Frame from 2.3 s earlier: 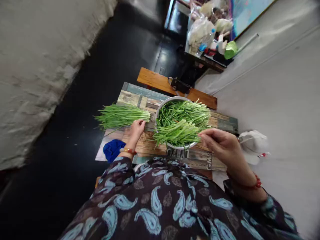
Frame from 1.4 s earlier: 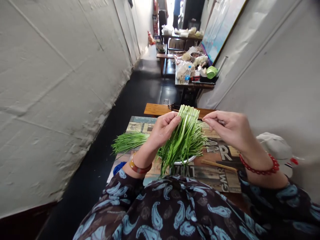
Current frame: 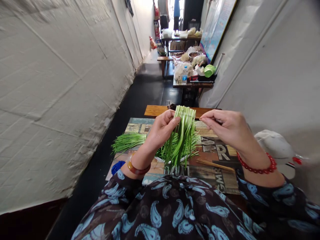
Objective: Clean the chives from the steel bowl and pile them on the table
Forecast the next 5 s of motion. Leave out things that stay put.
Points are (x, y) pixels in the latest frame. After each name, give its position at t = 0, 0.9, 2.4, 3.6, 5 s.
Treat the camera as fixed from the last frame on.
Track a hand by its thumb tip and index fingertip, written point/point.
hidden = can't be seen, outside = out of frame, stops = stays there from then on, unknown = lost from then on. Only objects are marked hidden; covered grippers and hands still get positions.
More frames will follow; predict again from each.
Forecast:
bunch of chives on a skewer: (182, 132) (180, 132) (212, 172) (199, 159) (196, 158)
left hand: (181, 117)/(181, 121) (184, 119)/(185, 121) (206, 179)/(214, 173) (185, 134)/(186, 136) (187, 135)/(186, 135)
right hand: (204, 119)/(199, 123) (202, 118)/(198, 123) (222, 176)/(217, 173) (211, 161)/(207, 160) (206, 160)/(203, 159)

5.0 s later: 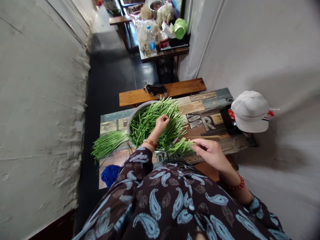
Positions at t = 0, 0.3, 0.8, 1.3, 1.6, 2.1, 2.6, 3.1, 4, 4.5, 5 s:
bunch of chives on a skewer: (181, 147) (177, 141) (172, 140) (162, 141) (159, 141) (161, 139) (161, 138) (160, 143) (173, 146) (177, 144) (175, 141)
left hand: (169, 120)/(168, 120) (162, 118)/(164, 118) (163, 124)/(165, 124) (154, 129)/(155, 130) (152, 129)/(153, 131) (153, 127)/(153, 129) (154, 127)/(154, 130) (157, 136)/(157, 136) (171, 144)/(176, 147) (162, 122)/(164, 124) (163, 125)/(164, 125)
right hand: (192, 146)/(188, 145) (188, 140)/(186, 138) (181, 140)/(179, 136) (172, 141)/(170, 136) (169, 141)/(168, 137) (170, 139)/(168, 135) (170, 139)/(168, 134) (168, 139)/(168, 136) (191, 146)/(188, 149) (193, 149)/(191, 152) (190, 141)/(188, 145)

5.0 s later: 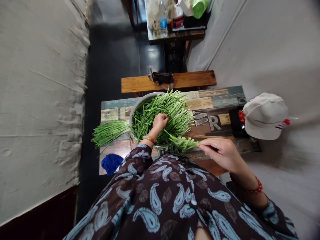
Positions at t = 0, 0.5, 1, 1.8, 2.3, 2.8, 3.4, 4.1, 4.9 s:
bunch of chives on a skewer: (183, 143) (181, 139) (173, 137) (167, 139) (168, 137) (167, 137) (180, 151) (184, 148) (183, 143)
left hand: (167, 120)/(168, 120) (162, 114)/(162, 115) (160, 127)/(162, 126) (157, 129)/(161, 128) (158, 127)/(161, 129) (160, 132)/(161, 134) (177, 151)/(177, 157) (176, 131)/(182, 127) (165, 113)/(165, 114)
right hand: (201, 146)/(198, 149) (199, 143)/(196, 144) (191, 143)/(186, 136) (187, 143)/(181, 137) (187, 142)/(181, 136) (185, 140)/(180, 136) (199, 152)/(197, 153) (202, 151)/(200, 153) (202, 147)/(200, 148)

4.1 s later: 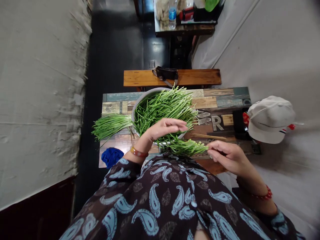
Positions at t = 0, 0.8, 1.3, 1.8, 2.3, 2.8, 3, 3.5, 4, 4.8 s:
bunch of chives on a skewer: (189, 147) (189, 142) (184, 133) (180, 132) (175, 135) (176, 134) (176, 133) (175, 134) (171, 133) (168, 134)
left hand: (182, 129)/(188, 125) (169, 109)/(169, 111) (174, 114)/(174, 114) (170, 122)/(172, 121) (167, 123)/(169, 122) (167, 122)/(170, 123) (168, 123)/(170, 124) (170, 126)/(170, 130) (175, 127)/(179, 122) (169, 122)/(181, 118)
right hand: (208, 151)/(206, 153) (208, 147)/(206, 148) (203, 138)/(200, 139) (198, 139)/(196, 138) (195, 140)/(193, 139) (194, 139)/(193, 139) (195, 139)/(193, 139) (195, 138)/(192, 138) (191, 125)/(188, 124) (195, 116)/(190, 119)

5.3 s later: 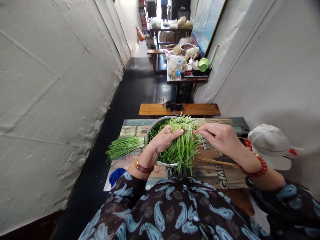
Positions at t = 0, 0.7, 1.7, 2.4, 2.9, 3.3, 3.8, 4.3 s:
bunch of chives on a skewer: (184, 142) (181, 145) (179, 141) (175, 141) (170, 137) (167, 126) (166, 105) (113, 121)
left hand: (186, 130)/(193, 129) (176, 124)/(187, 126) (184, 128)/(187, 126) (180, 130)/(180, 127) (178, 133)/(178, 131) (161, 127)/(163, 117) (139, 127)/(142, 123) (131, 152)/(134, 150)
right hand: (200, 130)/(198, 134) (197, 130)/(195, 136) (201, 129)/(196, 132) (199, 128)/(195, 131) (199, 123)/(195, 126) (201, 113)/(200, 115) (200, 96)/(201, 97) (146, 123)/(143, 120)

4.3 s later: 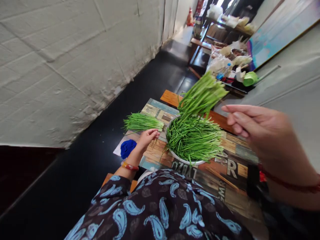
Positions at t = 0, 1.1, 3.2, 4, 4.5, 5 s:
bunch of chives on a skewer: (202, 97) hidden (148, 120) stops
left hand: (160, 131)/(159, 130) (147, 143)/(147, 145) (141, 117)/(138, 111) unknown

